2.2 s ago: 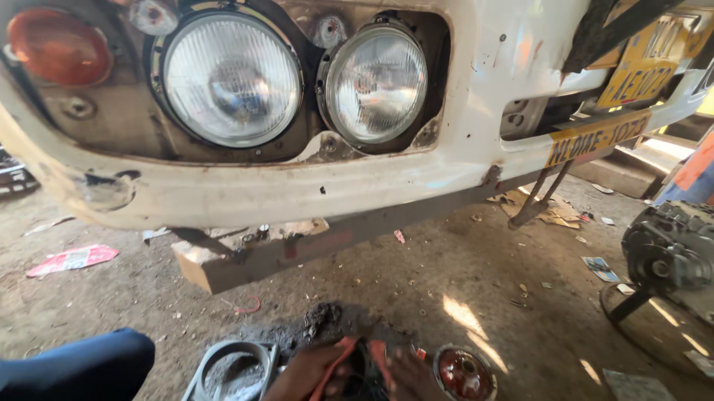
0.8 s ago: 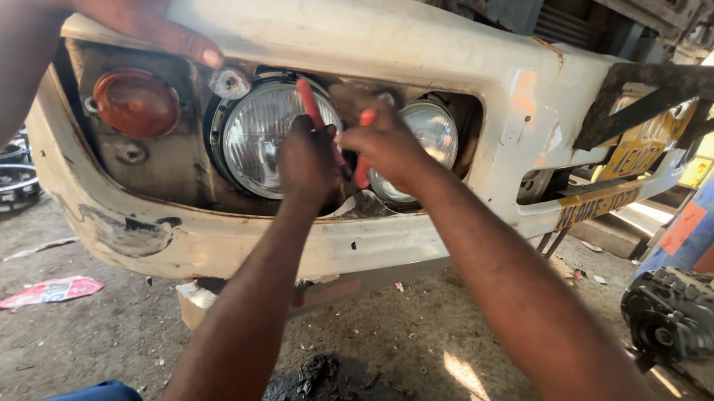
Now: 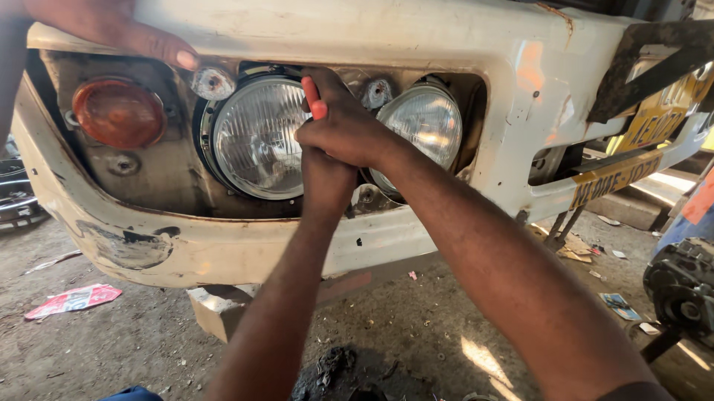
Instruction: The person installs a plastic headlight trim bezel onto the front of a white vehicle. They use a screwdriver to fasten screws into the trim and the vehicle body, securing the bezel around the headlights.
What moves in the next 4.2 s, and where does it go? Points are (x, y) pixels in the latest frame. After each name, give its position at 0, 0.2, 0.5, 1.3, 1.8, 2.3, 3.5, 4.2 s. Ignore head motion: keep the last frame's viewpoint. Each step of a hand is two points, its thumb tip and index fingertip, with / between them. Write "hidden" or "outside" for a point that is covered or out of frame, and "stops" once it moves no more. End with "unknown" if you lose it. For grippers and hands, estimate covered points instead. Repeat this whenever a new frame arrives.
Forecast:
red-handled pliers: (319, 117) (324, 126) (312, 110) (309, 113) (335, 128) (329, 105) hidden (331, 146)
left hand: (355, 137)/(340, 122) (352, 131)/(317, 115) (350, 134)/(317, 119) (356, 146)/(338, 120) (357, 148)/(336, 136) (359, 158)/(329, 132) (348, 136)/(325, 120) (361, 145)/(317, 114)
right hand: (302, 134)/(303, 79) (300, 132)/(303, 88) (298, 123)/(307, 85) (304, 119)/(308, 79) (321, 132)/(310, 77) (311, 117)/(321, 74) (307, 118)/(313, 127) (311, 126)/(317, 133)

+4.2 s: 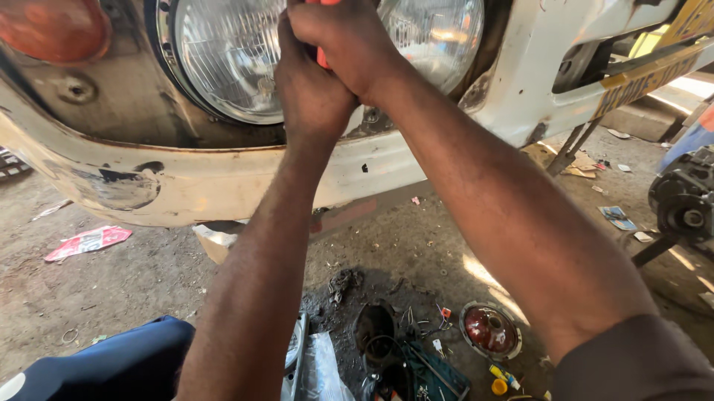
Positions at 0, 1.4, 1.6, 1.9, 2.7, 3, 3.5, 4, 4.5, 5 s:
red-handled pliers: (324, 53) (498, 37) (496, 47) (489, 58) (472, 101) (470, 99) (478, 102) (480, 101) (479, 101) (478, 109)
left hand: (360, 50)/(303, 11) (502, 71)/outside (488, 80)/outside (483, 68)/(471, 18) (481, 108)/(474, 90) (476, 107)/(465, 87) (483, 104)/(475, 78) (514, 112)/(486, 75) (512, 109)/(485, 74) (506, 109)/(485, 79)
right hand: (297, 27)/(305, 37) (496, 50)/outside (492, 57)/outside (529, 34)/outside (539, 82)/(527, 47) (539, 71)/(524, 45) (531, 90)/(518, 61) (531, 84)/(522, 55) (526, 83)/(520, 62) (526, 93)/(521, 79)

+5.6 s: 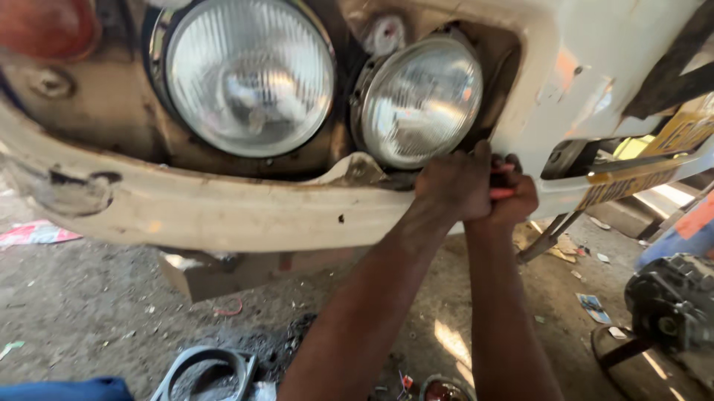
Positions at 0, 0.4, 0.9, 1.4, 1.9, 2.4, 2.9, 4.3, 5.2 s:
red-handled pliers: (469, 183) (465, 180) (473, 183) (477, 192) (470, 191) (472, 149) (470, 175) (462, 193) (325, 352)
left hand: (500, 191)/(476, 158) (501, 190)/(472, 153) (508, 193)/(482, 167) (510, 200)/(484, 171) (485, 204)/(477, 173) (487, 148)/(488, 115) (498, 183)/(479, 159) (480, 200)/(474, 173) (334, 378)/(326, 338)
right hand: (511, 174)/(508, 164) (517, 170)/(506, 161) (518, 174)/(515, 168) (523, 184)/(518, 174) (516, 180)/(510, 172) (519, 143)/(520, 108) (511, 158)/(506, 151) (523, 193)/(504, 171) (466, 350)/(462, 329)

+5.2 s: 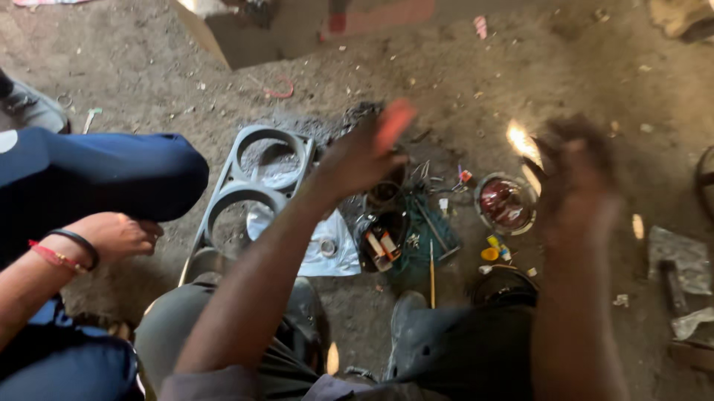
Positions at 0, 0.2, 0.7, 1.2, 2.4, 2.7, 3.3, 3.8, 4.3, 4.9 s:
red-handled pliers: (390, 131) (305, 205) (314, 248) (321, 269) (321, 269) (321, 269) hidden hidden hidden hidden
grey plastic headlight bezel: (245, 212) (245, 212) (245, 212) (244, 218) (344, 178) (349, 186) (362, 185) (379, 206) (372, 210) (369, 212)
screwdriver with green handle and yellow shaft: (433, 292) (433, 292) (433, 292) (433, 292) (433, 292) (433, 292) (598, 348) (699, 388) outside outside
left hand: (394, 163)/(388, 122) (328, 207)/(300, 198) (336, 247)/(307, 246) (294, 236)/(280, 241) (324, 235)/(322, 231) (328, 249)/(325, 243) (359, 244)/(351, 236) (377, 262)/(366, 234) (371, 256)/(364, 237) (371, 257)/(366, 235)
right hand: (580, 144)/(581, 118) (490, 175)/(487, 161) (470, 186)/(471, 175) (459, 200)/(460, 186) (454, 293)/(457, 290) (464, 304)/(467, 301) (641, 341)/(642, 337) outside outside outside

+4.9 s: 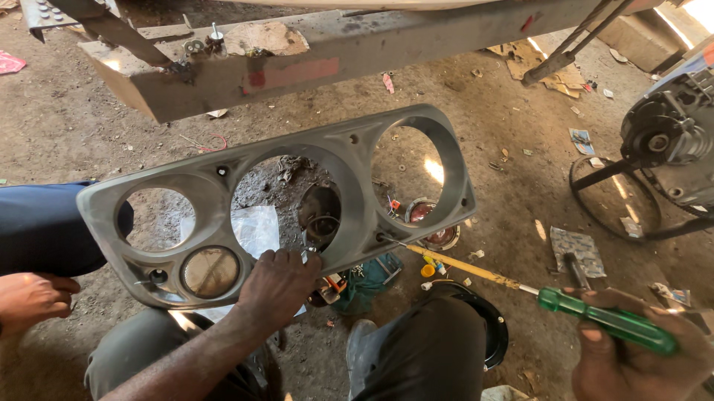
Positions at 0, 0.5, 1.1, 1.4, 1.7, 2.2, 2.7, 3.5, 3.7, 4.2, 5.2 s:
screwdriver with green handle and yellow shaft: (527, 290) (523, 288) (499, 284) (502, 295) (511, 309) (500, 299) (546, 286) (522, 318) (500, 301) (487, 296) (511, 315)
right hand: (585, 311)/(610, 302) (580, 316)/(630, 282) (520, 292)/(565, 254) (497, 286)/(543, 236) (492, 291)/(547, 244) (498, 269)/(552, 235) (581, 260)/(658, 227) (538, 283)/(565, 237) (524, 279)/(550, 220) (505, 265)/(563, 213) (539, 277)/(597, 214)

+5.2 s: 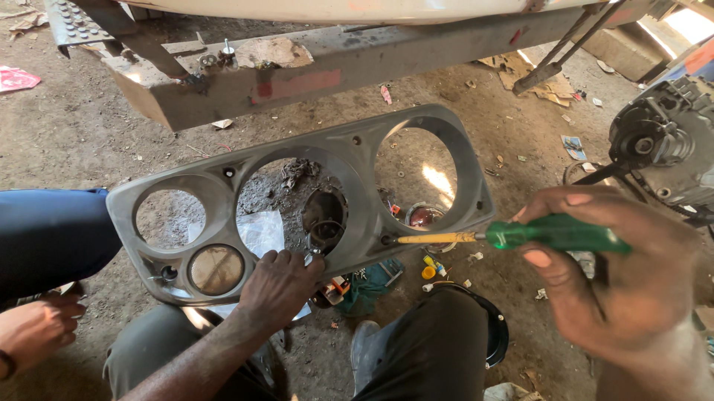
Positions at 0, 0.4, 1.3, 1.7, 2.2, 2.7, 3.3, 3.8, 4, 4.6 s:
screwdriver with green handle and yellow shaft: (491, 235) (490, 234) (487, 232) (492, 231) (490, 231) (458, 237) (479, 229) stops
right hand: (526, 249)/(572, 190) (523, 249)/(558, 193) (518, 242)/(550, 194) (530, 246)/(576, 185) (528, 245)/(565, 191) (490, 253)/(500, 201) (515, 247)/(540, 182) (509, 247)/(545, 189) (512, 243)/(545, 184) (519, 242)/(539, 181)

